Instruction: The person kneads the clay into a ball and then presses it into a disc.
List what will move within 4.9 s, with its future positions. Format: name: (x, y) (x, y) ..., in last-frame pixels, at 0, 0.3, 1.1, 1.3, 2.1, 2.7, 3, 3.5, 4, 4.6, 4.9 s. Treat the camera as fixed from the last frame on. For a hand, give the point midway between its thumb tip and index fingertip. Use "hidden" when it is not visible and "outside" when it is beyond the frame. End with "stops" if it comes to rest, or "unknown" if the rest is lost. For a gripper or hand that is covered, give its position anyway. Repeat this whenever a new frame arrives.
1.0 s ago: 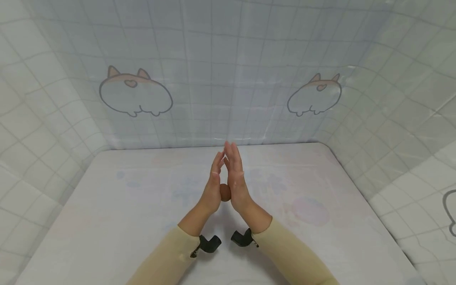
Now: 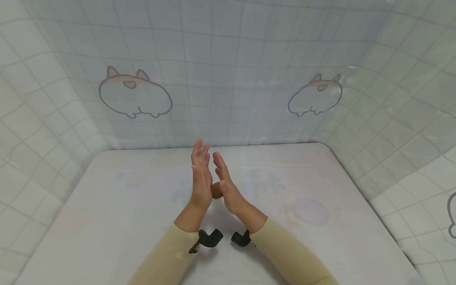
left hand: (191, 153) (203, 154) (210, 164) (203, 160) (213, 163) (204, 161) (196, 156) (197, 153) (213, 161) (199, 159) (198, 154)
right hand: (214, 165) (225, 163) (227, 150) (219, 157) (229, 157) (218, 157) (212, 161) (219, 160) (225, 151) (218, 155) (215, 163)

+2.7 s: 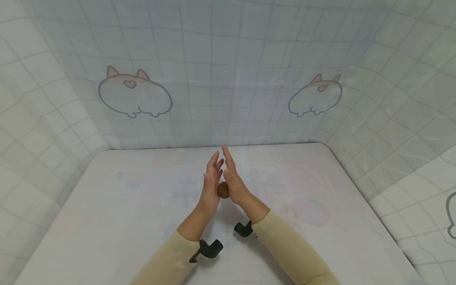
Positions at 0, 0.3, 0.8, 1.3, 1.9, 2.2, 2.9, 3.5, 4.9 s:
left hand: (204, 161) (196, 156) (197, 153) (213, 161) (199, 159) (198, 154) (213, 161) (208, 164) (214, 163)
right hand: (218, 157) (212, 162) (219, 161) (225, 151) (219, 155) (215, 163) (228, 154) (223, 153) (227, 155)

